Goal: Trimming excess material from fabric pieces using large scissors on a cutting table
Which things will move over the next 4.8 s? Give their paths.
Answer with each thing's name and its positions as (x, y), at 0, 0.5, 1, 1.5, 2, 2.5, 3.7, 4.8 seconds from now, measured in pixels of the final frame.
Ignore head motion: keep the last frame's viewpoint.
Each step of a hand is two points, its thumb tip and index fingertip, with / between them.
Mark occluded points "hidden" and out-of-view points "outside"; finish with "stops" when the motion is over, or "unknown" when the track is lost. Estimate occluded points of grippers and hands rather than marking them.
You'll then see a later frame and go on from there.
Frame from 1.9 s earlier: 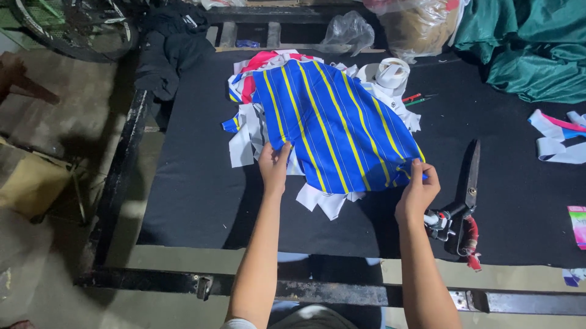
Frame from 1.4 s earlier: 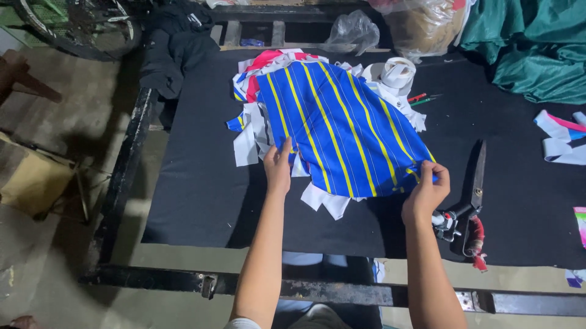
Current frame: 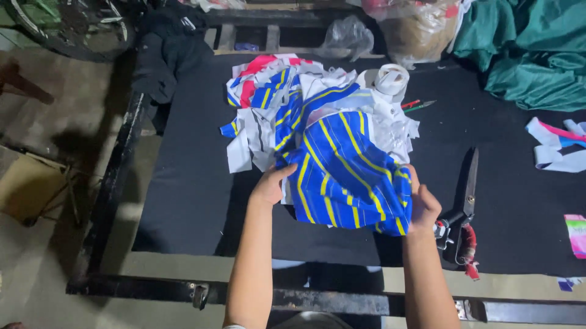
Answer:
blue fabric with yellow stripes: (348, 174) (341, 173) (337, 200) (340, 107) (336, 122) (335, 121) (349, 135) (345, 140)
left hand: (300, 166)/(299, 153) (316, 162)/(307, 151) (310, 157)/(288, 142) (317, 120)/(293, 120) (311, 144)/(297, 145) (305, 150)/(296, 141) (301, 149)/(294, 133) (316, 146)/(303, 142)
right hand: (422, 186)/(404, 164) (390, 186)/(372, 161) (404, 135)/(409, 96) (393, 110)/(428, 108) (385, 159)/(397, 158) (400, 155)/(399, 156) (428, 154)/(432, 151) (417, 159)/(429, 160)

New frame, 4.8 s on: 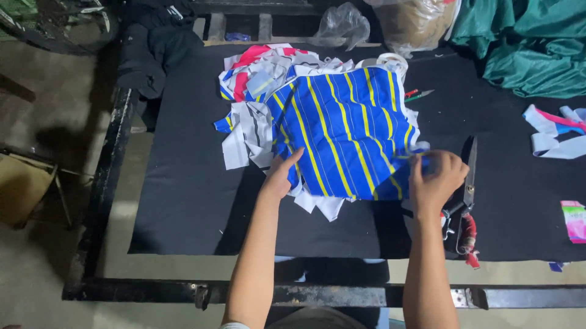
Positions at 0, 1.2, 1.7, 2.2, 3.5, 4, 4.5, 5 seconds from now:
large scissors with wrapped handles: (467, 205) (446, 215) (375, 246) (334, 248) (321, 217) stops
left hand: (315, 146)/(301, 141) (289, 145)/(292, 138) (290, 144)/(288, 134) (288, 144)/(283, 134) (288, 148)/(282, 137) stops
right hand: (416, 155)/(429, 155) (453, 229)/(437, 217) (379, 258)/(363, 257) (343, 278)/(326, 264) (318, 241)/(315, 223) (318, 246)/(314, 225) (324, 242)/(315, 228) (327, 244)/(316, 228)

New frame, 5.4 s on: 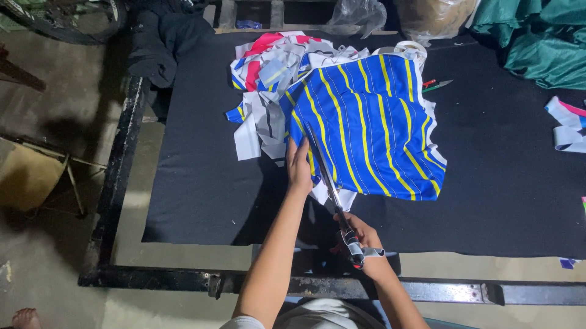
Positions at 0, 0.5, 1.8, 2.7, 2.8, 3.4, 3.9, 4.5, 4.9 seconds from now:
blue fabric with yellow stripes: (364, 128) (364, 128) (363, 128) (365, 130) (364, 132) (363, 127) (359, 161) (402, 27) (357, 121)
large scissors with wrapped handles: (339, 210) (339, 212) (347, 220) (503, 213) (505, 210) (508, 214) stops
left hand: (304, 140)/(299, 129) (304, 140)/(299, 129) (307, 139)/(301, 128) (298, 132)/(302, 129) (301, 133)/(300, 131) (323, 151)/(310, 153) (311, 162)/(309, 153) (322, 24)/(311, 4) (307, 136)/(293, 130)
right hand: (338, 232)/(332, 221) (351, 235)/(332, 221) (355, 243)/(336, 225) (475, 219)/(494, 232) (471, 217)/(494, 230) (416, 194)/(434, 178) (432, 216)/(428, 214) (565, 106)/(567, 100) (397, 156)/(398, 145)

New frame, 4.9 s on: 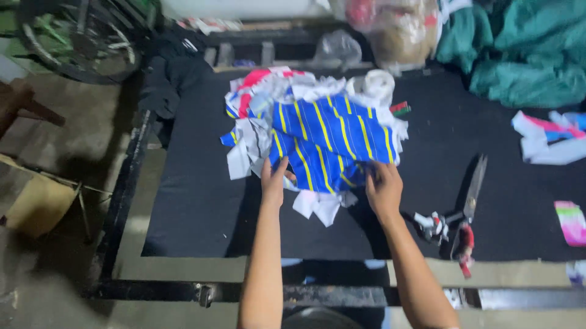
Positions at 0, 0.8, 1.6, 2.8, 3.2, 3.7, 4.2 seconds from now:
blue fabric with yellow stripes: (331, 142) (331, 150) (341, 169) (345, 184) (342, 132) (350, 131) (350, 139)
left hand: (287, 156)/(277, 152) (279, 162)/(278, 162) (292, 161)/(288, 158) (284, 173)/(279, 172) (276, 110)/(262, 99) (312, 162)/(293, 149) (315, 163)/(311, 158)
right hand: (369, 172)/(369, 161) (377, 174)/(376, 167) (389, 168)/(393, 162) (414, 175)/(416, 168) (386, 103)/(404, 80) (340, 167)/(355, 149) (349, 179)/(354, 162)

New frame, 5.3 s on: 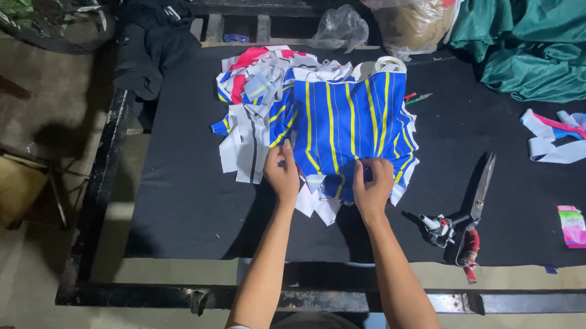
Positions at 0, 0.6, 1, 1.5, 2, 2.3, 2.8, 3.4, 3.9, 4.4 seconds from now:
blue fabric with yellow stripes: (349, 133) (342, 138) (348, 141) (344, 140) (344, 139) (344, 139) (343, 142) (346, 142) (341, 140) (340, 141)
large scissors with wrapped handles: (473, 218) (473, 218) (473, 218) (473, 218) (473, 218) (473, 218) (473, 218) (474, 219) (471, 218) (450, 235)
left hand: (291, 144)/(292, 148) (284, 141)/(284, 141) (297, 139)/(298, 137) (296, 139)/(296, 137) (297, 143)/(294, 137) (298, 143)/(296, 137) (297, 148)/(295, 141) (293, 140)/(289, 136) (284, 138)/(283, 136) (287, 138)/(285, 133)
right hand: (358, 161)/(359, 165) (370, 165)/(369, 160) (395, 166)/(395, 162) (372, 168)/(373, 166) (360, 170)/(360, 166) (357, 171)/(357, 168) (356, 173)/(356, 170) (444, 237)/(451, 230) (450, 235)/(476, 227) (469, 252)/(434, 222)

